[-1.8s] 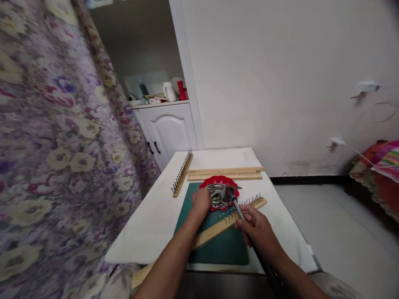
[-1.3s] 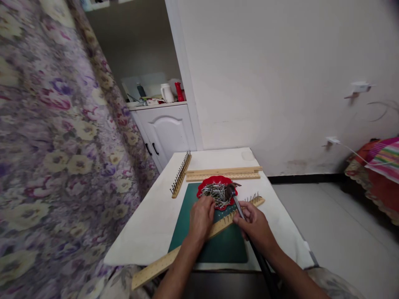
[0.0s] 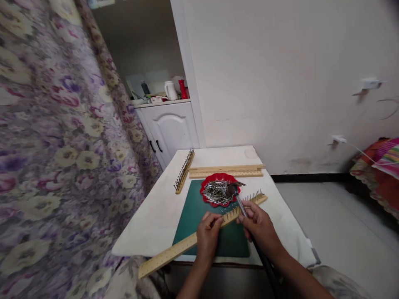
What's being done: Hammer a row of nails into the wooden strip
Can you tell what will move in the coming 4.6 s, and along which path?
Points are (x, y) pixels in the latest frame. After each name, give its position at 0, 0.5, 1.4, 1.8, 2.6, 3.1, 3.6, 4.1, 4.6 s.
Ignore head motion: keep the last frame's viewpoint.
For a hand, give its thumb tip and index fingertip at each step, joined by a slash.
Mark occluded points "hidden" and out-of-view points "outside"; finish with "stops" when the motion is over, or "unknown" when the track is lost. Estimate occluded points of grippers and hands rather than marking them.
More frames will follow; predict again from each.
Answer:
claw hammer: (244, 214) (244, 216) (242, 229) (242, 233) (241, 232) (244, 228) (245, 213) stops
left hand: (222, 218)/(223, 221) (223, 217)/(225, 220) (223, 218)/(224, 224) (223, 218)/(223, 225) (223, 219)/(223, 225) (223, 220)/(225, 223) (214, 199)/(216, 200) (217, 198)/(218, 200) (218, 197)/(220, 199)
right hand: (238, 214)/(238, 206) (237, 216)/(237, 208) (240, 238)/(232, 224) (242, 240)/(231, 226) (240, 239)/(230, 225) (241, 232)/(235, 220) (242, 217)/(240, 209) stops

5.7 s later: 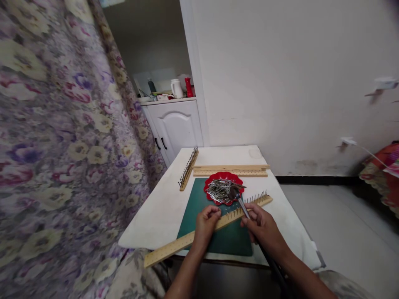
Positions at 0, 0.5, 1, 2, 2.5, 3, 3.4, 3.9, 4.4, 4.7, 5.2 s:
claw hammer: (246, 214) (247, 216) (246, 219) (241, 229) (242, 229) (245, 218) (247, 214) (249, 212) stops
left hand: (220, 212)/(220, 214) (221, 214)/(223, 215) (222, 214)/(224, 216) (222, 215)/(223, 220) (222, 215)/(222, 221) (222, 217)/(224, 216) (222, 217)/(224, 215) (212, 194)/(215, 195) (213, 188)/(214, 189) (215, 187)/(215, 188) (230, 215)/(232, 219)
right hand: (242, 216)/(241, 208) (243, 219)/(241, 209) (242, 221)/(239, 211) (238, 234)/(231, 220) (238, 233)/(231, 221) (241, 221)/(239, 212) (243, 217)/(242, 208) (245, 214)/(242, 205) stops

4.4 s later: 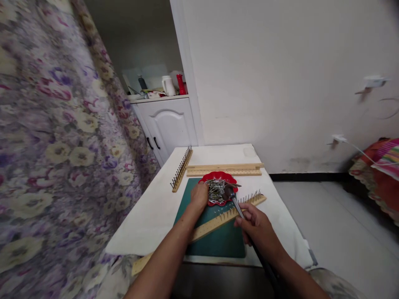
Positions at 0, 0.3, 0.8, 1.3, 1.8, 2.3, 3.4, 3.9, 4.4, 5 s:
claw hammer: (241, 214) (241, 215) (243, 217) (243, 219) (238, 222) (240, 220) (236, 236) stops
steel nail: hidden hidden (223, 217) (227, 226) (219, 223) stops
left hand: (206, 190)/(207, 190) (208, 188)/(208, 189) (221, 218)/(224, 222) (226, 228)/(229, 232) (219, 223)/(219, 223) (216, 220)/(218, 225) (216, 220)/(217, 226) (216, 221)/(216, 226) (217, 220)/(218, 225) (216, 221)/(216, 227)
right hand: (237, 217)/(235, 209) (238, 217)/(235, 209) (234, 218)/(236, 206) (234, 221)/(235, 208) (231, 225)/(231, 211) (234, 223)/(234, 210) (233, 241)/(225, 227) (234, 244)/(224, 230) (234, 241)/(226, 225) (233, 243)/(224, 228)

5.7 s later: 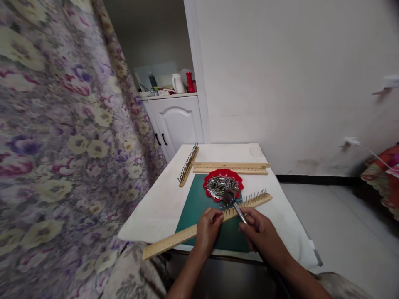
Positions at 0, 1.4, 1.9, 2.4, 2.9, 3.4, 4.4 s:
claw hammer: (244, 220) (251, 205) (250, 204) (247, 206) (245, 209) (245, 212) (248, 212)
long wooden strip with nails: (208, 224) (216, 220) stops
steel nail: (223, 215) (230, 210) (230, 210) (230, 210) hidden hidden hidden
steel nail: hidden hidden hidden (217, 185) (233, 213) (233, 214) (225, 209)
left hand: (221, 216)/(223, 218) (213, 194)/(215, 192) (216, 184)/(217, 185) (216, 188)/(218, 190) (234, 216)/(234, 218) (232, 216)/(231, 215) (224, 210)/(225, 213)
right hand: (240, 224)/(237, 214) (247, 205)/(246, 199) (246, 206)/(243, 198) (242, 205)/(240, 197) (238, 209)/(239, 198) (237, 211)/(237, 201) (242, 212)/(241, 201)

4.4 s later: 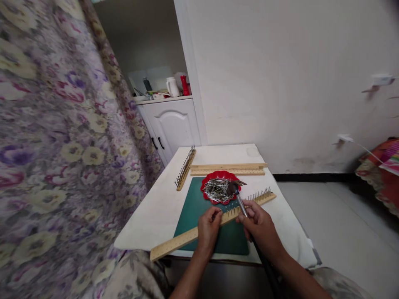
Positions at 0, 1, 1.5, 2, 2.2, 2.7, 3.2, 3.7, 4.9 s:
claw hammer: (245, 214) (240, 227) (240, 226) (243, 214) (247, 211) (246, 209) (248, 210) (249, 214) (244, 232)
steel nail: hidden hidden hidden hidden hidden hidden (215, 185) (224, 216) (224, 218)
left hand: (221, 213)/(223, 216) (223, 213)/(224, 216) (222, 214)/(225, 215) (221, 214)/(223, 215) (214, 204)/(216, 206) (216, 189)/(217, 191) (213, 187)/(215, 188) (222, 217)/(222, 219) (224, 217)/(226, 219)
right hand: (239, 214)/(238, 204) (236, 230)/(231, 218) (236, 232)/(231, 219) (240, 217)/(239, 208) (242, 212)/(240, 205) (242, 211)/(240, 203) (243, 212)/(241, 203) (244, 214)/(242, 206) (242, 239)/(234, 226)

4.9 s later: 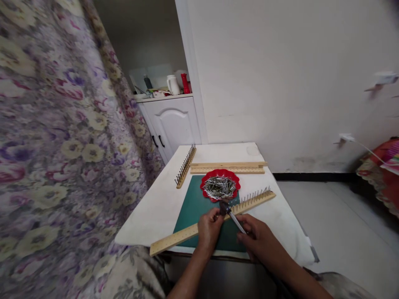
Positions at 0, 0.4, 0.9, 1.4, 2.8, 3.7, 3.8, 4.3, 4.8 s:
claw hammer: (242, 229) (242, 228) (242, 227) (245, 211) (244, 213) (243, 217) (243, 217) (238, 224) (236, 224)
steel nail: hidden hidden hidden hidden (209, 203) (218, 210) stops
left hand: (223, 214)/(225, 216) (223, 214)/(225, 217) (223, 214)/(224, 217) (210, 195)/(210, 198) (211, 205)/(210, 203) (218, 210)/(219, 211) (218, 210)/(220, 211) stops
right hand: (240, 237)/(232, 224) (241, 234)/(231, 220) (241, 234)/(233, 222) (243, 215)/(240, 207) (240, 216)/(237, 208) (239, 220)/(237, 210) (239, 219)/(237, 211) (234, 227)/(230, 217) (233, 227)/(228, 215)

